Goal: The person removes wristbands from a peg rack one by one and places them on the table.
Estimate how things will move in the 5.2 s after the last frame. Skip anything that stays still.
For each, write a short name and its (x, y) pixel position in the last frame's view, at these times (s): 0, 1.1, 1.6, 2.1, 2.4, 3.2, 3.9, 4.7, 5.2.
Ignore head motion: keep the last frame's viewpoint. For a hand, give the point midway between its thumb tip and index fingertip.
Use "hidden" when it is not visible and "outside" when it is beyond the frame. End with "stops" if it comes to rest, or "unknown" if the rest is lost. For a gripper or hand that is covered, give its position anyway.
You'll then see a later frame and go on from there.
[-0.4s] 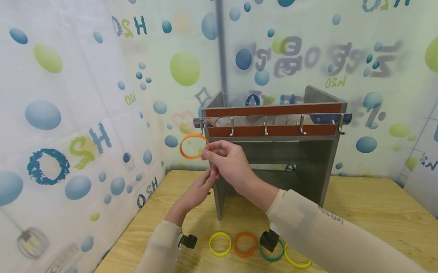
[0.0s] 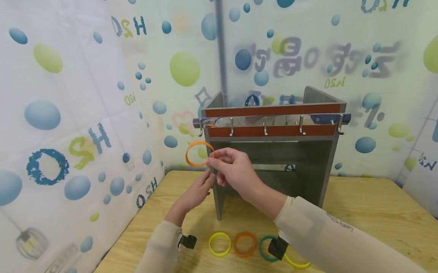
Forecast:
orange wristband: (200, 154) (236, 166) (256, 172) (269, 179) (288, 184) (303, 208) (311, 215) (318, 233) (321, 242)
right hand: (205, 159) (242, 170) (262, 176) (276, 182) (294, 189) (309, 214) (317, 222) (323, 240) (327, 247)

